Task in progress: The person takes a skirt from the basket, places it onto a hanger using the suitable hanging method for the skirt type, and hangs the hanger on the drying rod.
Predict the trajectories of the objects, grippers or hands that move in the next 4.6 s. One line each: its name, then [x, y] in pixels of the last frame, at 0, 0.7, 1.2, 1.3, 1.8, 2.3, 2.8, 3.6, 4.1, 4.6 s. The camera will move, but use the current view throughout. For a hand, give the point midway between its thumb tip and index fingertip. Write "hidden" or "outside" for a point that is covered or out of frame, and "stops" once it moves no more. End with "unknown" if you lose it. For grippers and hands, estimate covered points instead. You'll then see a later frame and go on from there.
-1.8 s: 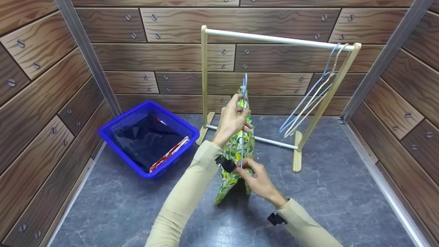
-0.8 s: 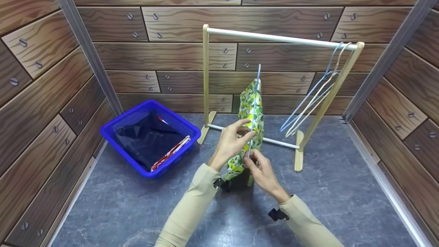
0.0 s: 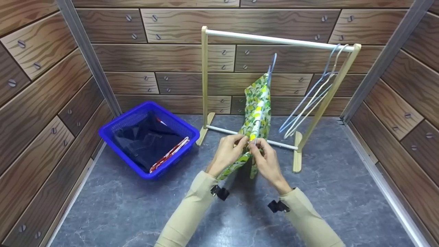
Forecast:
lemon-print skirt: [256, 122] [270, 112] [277, 105] [279, 105] [284, 112] [285, 128] [283, 130] [295, 130] [297, 128] [296, 126]
blue hanger: [267, 86] [285, 73] [289, 66] [291, 66] [298, 72] [304, 78] [306, 77] [327, 78] [328, 79] [325, 81]
left hand: [253, 143] [248, 158] [247, 151] [246, 151] [245, 151] [247, 154] [251, 157] [263, 162] [262, 162] [259, 161]
right hand: [256, 148] [264, 133] [264, 118] [264, 116] [268, 115] [281, 106] [289, 102] [307, 105] [310, 104] [315, 105]

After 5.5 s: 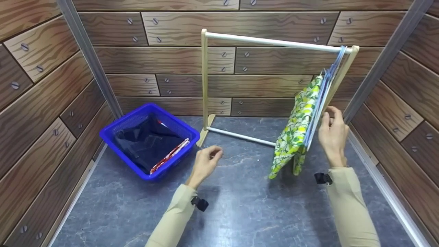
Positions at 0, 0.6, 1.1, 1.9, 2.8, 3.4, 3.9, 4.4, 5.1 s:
dark denim skirt: [147, 141] [147, 141] [147, 141] [147, 141] [147, 141] [147, 138] [148, 136] [136, 116] [145, 111]
left hand: [230, 154] [209, 151] [187, 146] [163, 153] [153, 143] [163, 150] [152, 138] [135, 119] [143, 101]
right hand: [329, 114] [314, 139] [308, 161] [303, 172] [303, 169] stops

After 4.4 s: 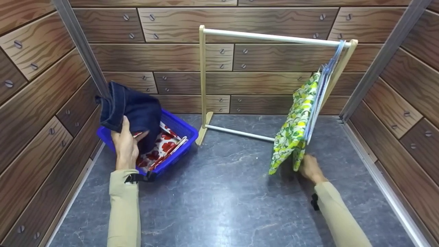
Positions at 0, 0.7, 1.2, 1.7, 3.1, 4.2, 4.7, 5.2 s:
dark denim skirt: [133, 114] [141, 108] [153, 104] [174, 101] [209, 141] [216, 148] [230, 141] [247, 133]
left hand: [132, 117] [140, 99] [160, 95] [191, 101] [243, 160] [191, 138] [205, 125] [226, 118]
right hand: [303, 167] [304, 165] [319, 134] [317, 119] [261, 129] [265, 144] [283, 136] [302, 131]

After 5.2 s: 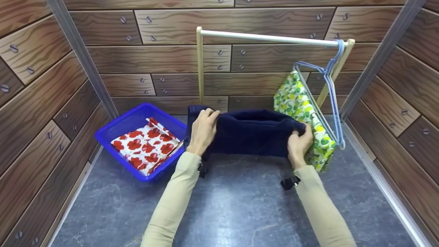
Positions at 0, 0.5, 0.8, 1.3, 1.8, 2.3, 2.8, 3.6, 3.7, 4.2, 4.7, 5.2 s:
dark denim skirt: [246, 134] [249, 144] [249, 143] [249, 144] [249, 147] [249, 147] [248, 148] [251, 148] [251, 147] [251, 149] [247, 157] [245, 169]
left hand: [225, 119] [228, 141] [226, 136] [228, 138] [217, 143] [226, 139] [219, 144] [225, 132] [224, 138] [222, 142] [213, 158] [208, 184]
right hand: [301, 130] [296, 139] [293, 137] [298, 138] [299, 141] [304, 143] [307, 146] [309, 148] [305, 144] [304, 145] [288, 157] [267, 154]

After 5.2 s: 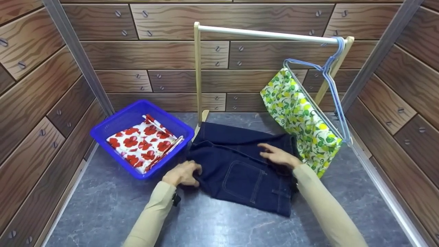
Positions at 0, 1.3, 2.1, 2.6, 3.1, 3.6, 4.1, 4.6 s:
dark denim skirt: [243, 167] [239, 155] [240, 158] stops
left hand: [206, 181] [209, 169] [202, 175] [204, 170] [210, 174] [205, 169] [202, 164] [208, 171]
right hand: [265, 151] [271, 123] [277, 144] [277, 145] [267, 154] [267, 157] unknown

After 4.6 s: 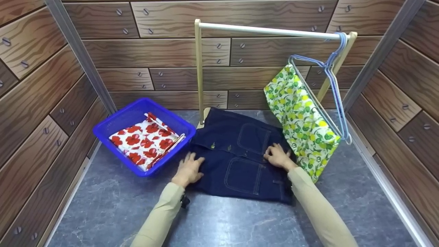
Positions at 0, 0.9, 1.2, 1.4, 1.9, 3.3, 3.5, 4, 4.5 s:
left hand: [210, 169] [225, 178] unknown
right hand: [271, 158] [270, 160] [270, 157] [271, 154] [281, 141] [341, 102] [337, 103] stops

